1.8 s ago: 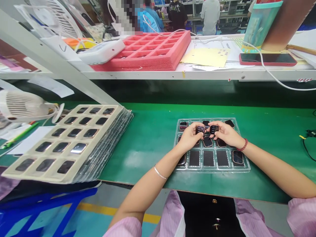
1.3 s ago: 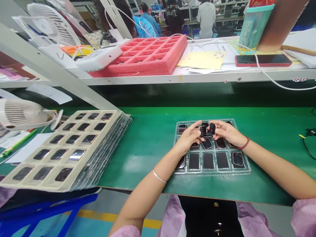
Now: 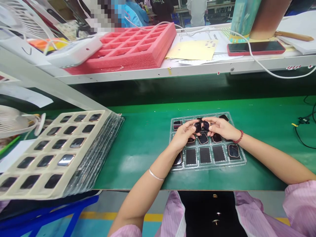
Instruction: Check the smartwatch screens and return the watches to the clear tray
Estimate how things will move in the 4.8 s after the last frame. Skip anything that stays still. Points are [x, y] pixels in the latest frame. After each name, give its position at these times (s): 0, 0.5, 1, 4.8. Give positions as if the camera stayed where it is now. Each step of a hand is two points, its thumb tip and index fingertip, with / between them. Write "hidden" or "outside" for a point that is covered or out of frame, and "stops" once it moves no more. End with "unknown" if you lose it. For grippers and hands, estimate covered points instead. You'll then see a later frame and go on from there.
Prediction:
rose-gold smartwatch: [197, 127] [194, 128] [192, 159] [190, 157]
rose-gold smartwatch: [206, 126] [207, 127] [205, 156] [205, 156]
rose-gold smartwatch: [234, 151] [234, 151] hidden [213, 122]
left hand: [199, 127]/[199, 121] [198, 131]/[198, 122] [195, 152]/[190, 157] [104, 78]/[120, 81]
right hand: [206, 129]/[201, 121] [208, 133]/[202, 124] [212, 152]/[213, 150] [212, 122]/[209, 119]

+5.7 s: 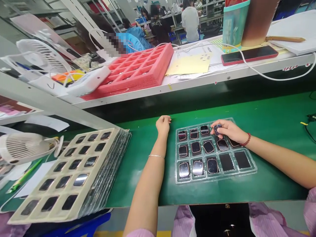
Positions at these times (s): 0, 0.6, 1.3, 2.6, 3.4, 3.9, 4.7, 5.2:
left hand: [167, 118]/[170, 118] [167, 118]/[171, 118] [176, 119]/[179, 119] stops

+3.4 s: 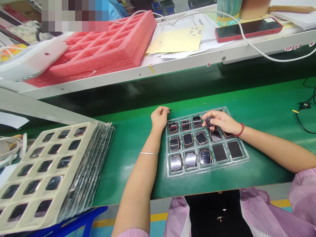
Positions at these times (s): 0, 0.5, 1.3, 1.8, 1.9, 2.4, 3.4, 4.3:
right hand: [207, 123]/[201, 119] [209, 127]/[200, 120] [209, 127]/[200, 120] [209, 125]/[200, 118] [209, 125]/[200, 116] [207, 124]/[197, 113] [205, 131]/[197, 123] [208, 122]/[202, 113]

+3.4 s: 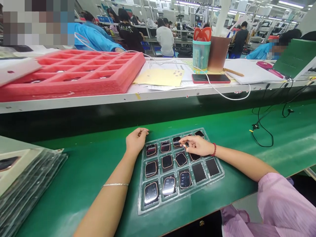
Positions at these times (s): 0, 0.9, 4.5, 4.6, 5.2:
rose-gold smartwatch: [186, 144] [192, 136] hidden hidden outside
clear plastic tray with black pads: [180, 165] [180, 165] outside outside outside
left hand: [145, 131]/[148, 132] [145, 131]/[149, 131] outside [3, 228]/outside [126, 141]/[128, 136]
right hand: [185, 152]/[178, 144] [188, 142]/[182, 135] unknown

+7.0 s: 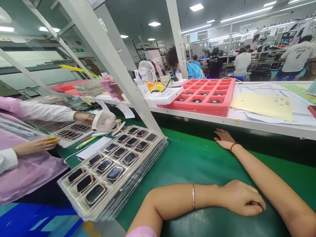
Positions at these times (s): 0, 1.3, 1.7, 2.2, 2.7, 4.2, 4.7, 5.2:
stack of clear trays of rose-gold watches: hidden hidden hidden hidden hidden [199, 124] [201, 126] [210, 129]
left hand: [260, 214]/[262, 212] [253, 206]/[260, 211] [252, 203]/[260, 210] [252, 203]/[261, 211] [253, 204]/[261, 211] [248, 179]/[256, 181] [184, 123]/[186, 126] [192, 130]/[191, 131]
right hand: [215, 138]/[214, 132] [211, 139]/[210, 133] stops

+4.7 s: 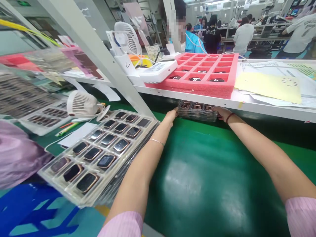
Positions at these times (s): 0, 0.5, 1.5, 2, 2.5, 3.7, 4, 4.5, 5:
stack of clear trays of rose-gold watches: [197, 111] [207, 114] [266, 181] [275, 201] [281, 207] outside [277, 231] [277, 233] [273, 230]
left hand: [179, 107]/[181, 110] [188, 114]/[187, 116] [214, 157]/[210, 143] unknown
right hand: [210, 108]/[213, 110] [220, 105]/[221, 109] outside outside outside outside outside outside outside

